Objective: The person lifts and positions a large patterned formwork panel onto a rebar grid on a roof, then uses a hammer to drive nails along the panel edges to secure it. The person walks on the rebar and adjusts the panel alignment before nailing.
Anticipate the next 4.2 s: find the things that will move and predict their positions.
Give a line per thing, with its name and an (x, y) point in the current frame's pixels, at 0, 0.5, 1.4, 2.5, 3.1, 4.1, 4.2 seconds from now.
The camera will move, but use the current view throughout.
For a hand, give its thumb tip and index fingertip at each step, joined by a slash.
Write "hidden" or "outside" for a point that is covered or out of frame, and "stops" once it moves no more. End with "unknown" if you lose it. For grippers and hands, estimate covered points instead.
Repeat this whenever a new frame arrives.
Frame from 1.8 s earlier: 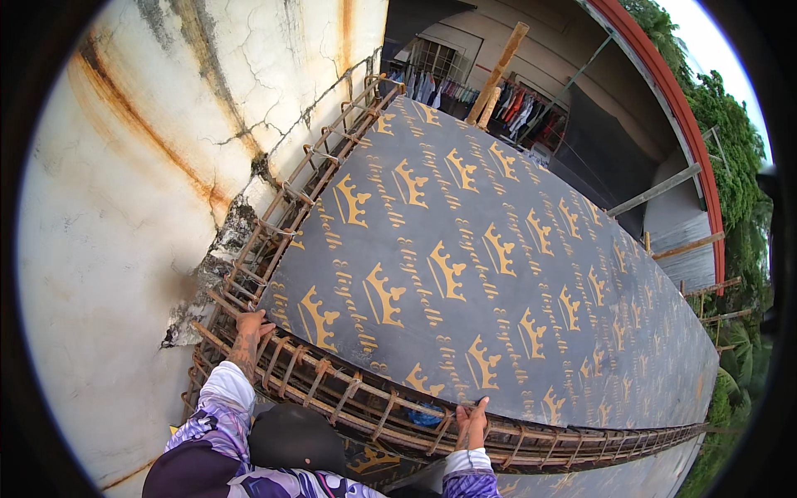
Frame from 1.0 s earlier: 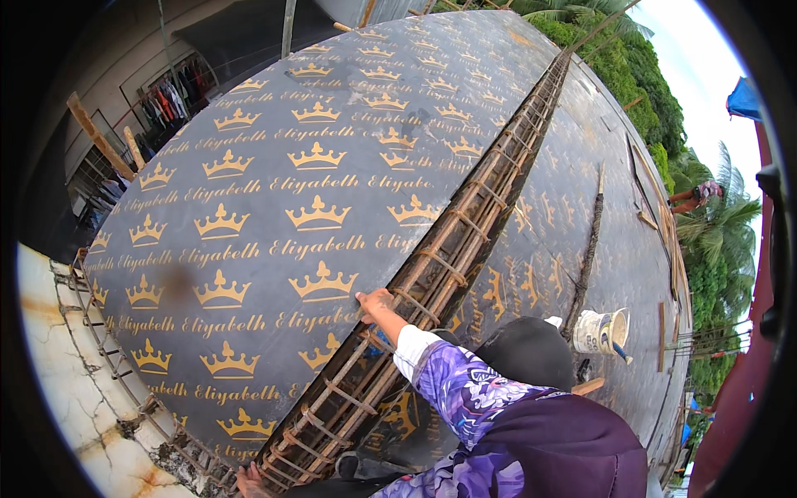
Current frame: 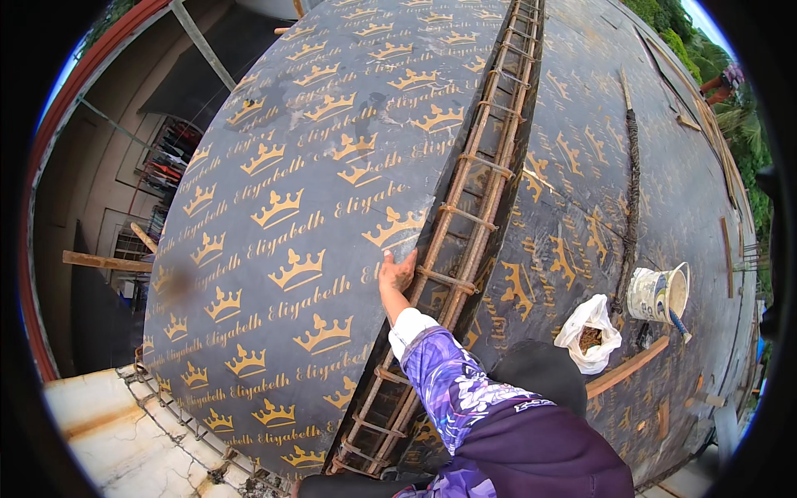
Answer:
dark plywood panel with gold crowns: (243, 293) (257, 276) (278, 298) stops
left hand: (296, 475)/(300, 472) (277, 454)/(271, 446) outside (87, 374)/(99, 379) (80, 368)/(93, 377) (72, 194)/(91, 208) (90, 202)/(109, 217)
right hand: (390, 254)/(419, 251) (400, 248)/(434, 247) (518, 300)/(520, 292) (159, 136)/(196, 141) (79, 314)/(99, 317) outside outside

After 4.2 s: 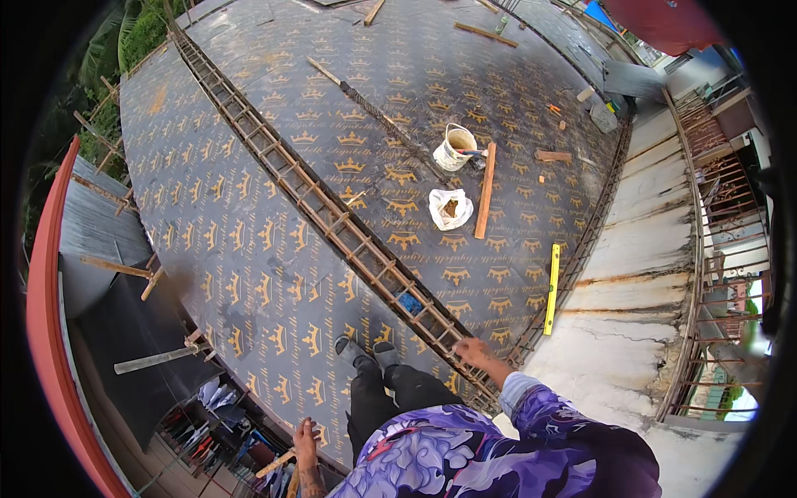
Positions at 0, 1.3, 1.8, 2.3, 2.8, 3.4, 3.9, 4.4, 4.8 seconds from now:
dark plywood panel with gold crowns: (342, 367) (342, 367) (360, 384) (365, 392) (342, 375) (345, 376) (355, 387) (341, 374) (344, 376)
left hand: (307, 418)/(311, 415) (439, 367)/(441, 366) (447, 368)/(448, 364) (448, 371)/(446, 366) (455, 372)/(456, 370) (454, 375)/(448, 372) stops
right hand: (455, 348)/(458, 344) (400, 257)/(401, 258) (351, 280)/(352, 269) (354, 279)/(353, 276) (354, 278)/(360, 275) (352, 278)/(356, 275) (349, 271)/(359, 278) stops

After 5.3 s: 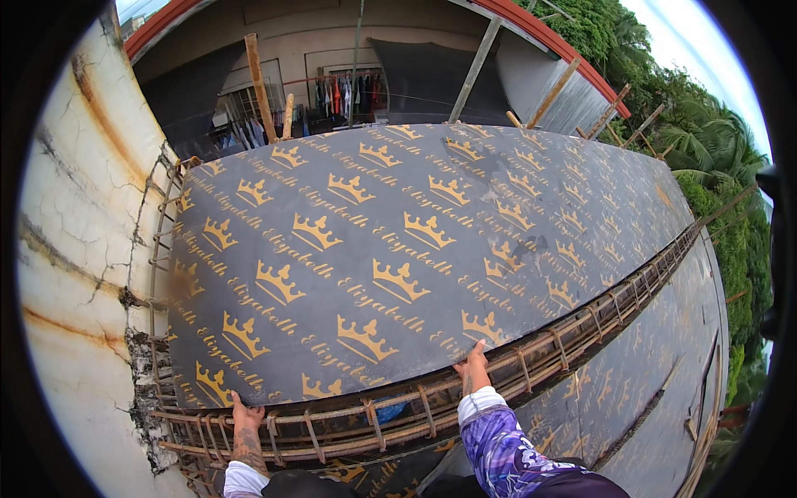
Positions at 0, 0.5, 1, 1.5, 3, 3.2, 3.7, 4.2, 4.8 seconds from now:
dark plywood panel with gold crowns: (330, 251) (310, 247) (290, 272) (299, 265) (333, 238) (317, 239) (321, 243) (309, 269) (309, 269)
left hand: (229, 389)/(245, 393) (235, 390)/(245, 393) (249, 388)/(255, 397) (240, 395)/(244, 406) (234, 392)/(238, 407) (229, 393)/(231, 408) (235, 392)/(237, 405) outside (266, 398)/(265, 418)
right hand: (485, 338)/(471, 351) (481, 336)/(469, 346) (481, 332)/(483, 340) (465, 339)/(468, 343) (455, 308)/(480, 297) (430, 287)/(458, 270) (457, 292)/(477, 281) (556, 436)/(547, 447) (655, 447)/(637, 466)

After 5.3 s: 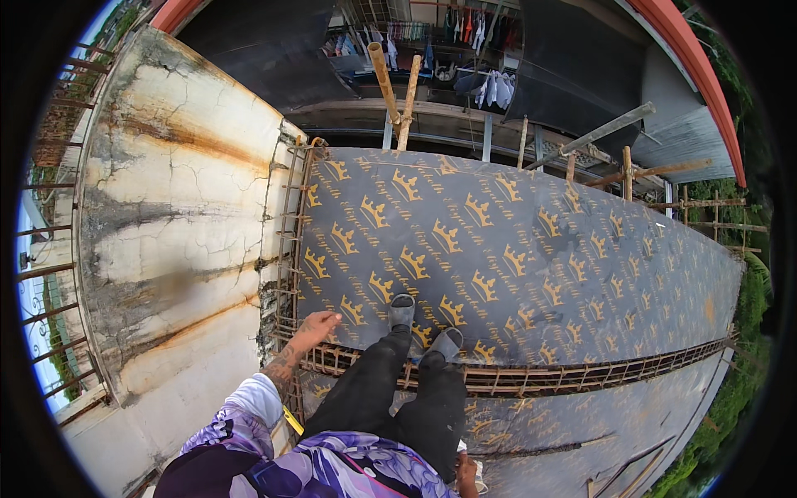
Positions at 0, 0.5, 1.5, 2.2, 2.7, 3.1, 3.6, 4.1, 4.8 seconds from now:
left hand: (341, 315)/(341, 319) (329, 291)/(329, 299) (273, 202)/(276, 214) (302, 171)/(301, 179) (534, 200)/(519, 203) (584, 192)/(573, 186) (625, 374)/(619, 364) (575, 369)/(571, 356) outside
right hand: (464, 451)/(455, 455) (501, 369)/(487, 379) (435, 328)/(427, 347) (464, 324)/(447, 325) (490, 423)/(471, 412) (436, 425)/(420, 407) (384, 383)/(377, 367) (387, 490)/(382, 480) (446, 495)/(450, 487)

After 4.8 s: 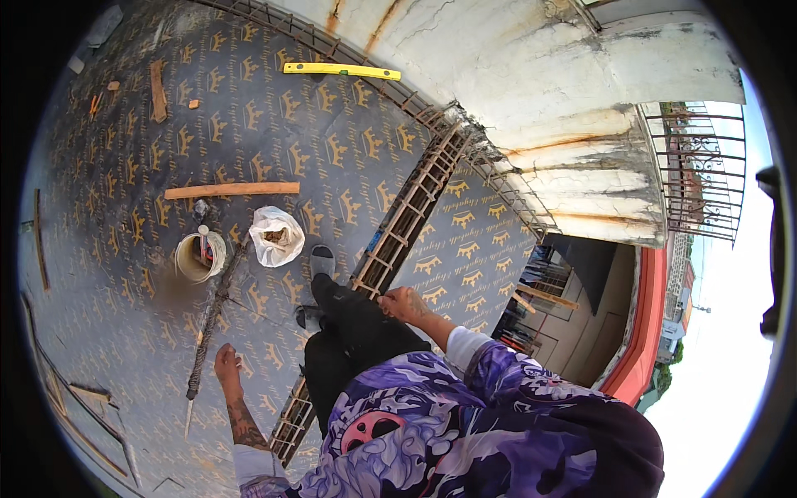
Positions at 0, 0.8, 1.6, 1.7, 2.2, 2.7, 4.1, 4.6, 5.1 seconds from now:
claw hammer with red, white and blue handle: (204, 247) (191, 254) (295, 291) (301, 293) (306, 298) (313, 298) (309, 305) (381, 337) (408, 404)
handful of nails: hidden hidden hidden hidden hidden hidden (269, 247) (278, 278) hidden
left hand: (230, 347)/(228, 343) (195, 253)/(193, 252) (257, 258)/(260, 255) (268, 249)/(270, 246) (276, 241)/(279, 234) (283, 239)/(284, 231) (270, 237)/(277, 242) (283, 267)/(288, 271) (390, 234)/(391, 253)
right hand: (380, 300)/(384, 304) (288, 296)/(288, 300) (293, 274)/(293, 281) (301, 283)/(301, 288) (306, 287)/(303, 293) (314, 287)/(308, 286) (310, 289)/(306, 292) (371, 333)/(379, 339) (402, 395)/(399, 405)

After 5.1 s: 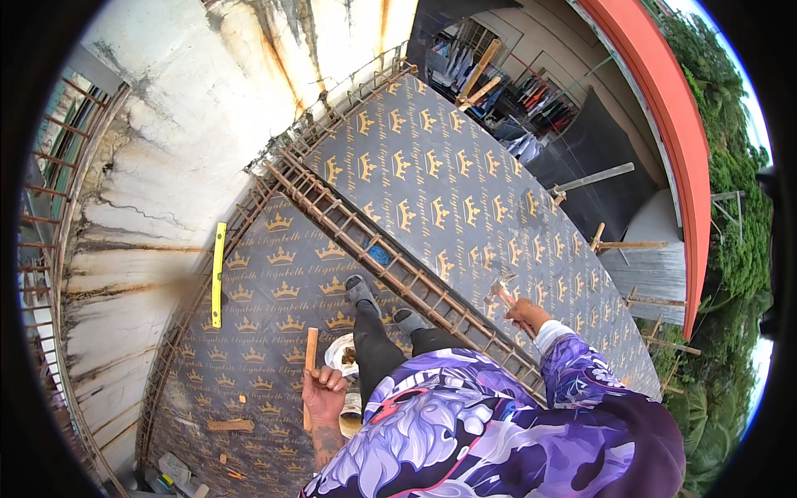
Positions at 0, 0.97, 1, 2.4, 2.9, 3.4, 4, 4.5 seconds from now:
claw hammer with red, white and blue handle: (516, 311) (485, 339) (487, 337) (560, 192) (538, 189) (536, 186) (537, 183) (506, 126)
left hand: (304, 369)/(316, 377) (397, 159)/(391, 166) (408, 153)/(403, 160) (524, 153)/(520, 154) (520, 165)/(518, 163) (519, 164)/(517, 162) (518, 164)/(516, 162) (464, 105)/(460, 106)
right hand: (503, 316)/(513, 321) (474, 340)/(476, 349) (476, 336)/(477, 346) (561, 193)/(563, 196) (539, 191)/(540, 191) (537, 188)/(537, 186) (538, 185)/(539, 183) (510, 129)/(511, 129)

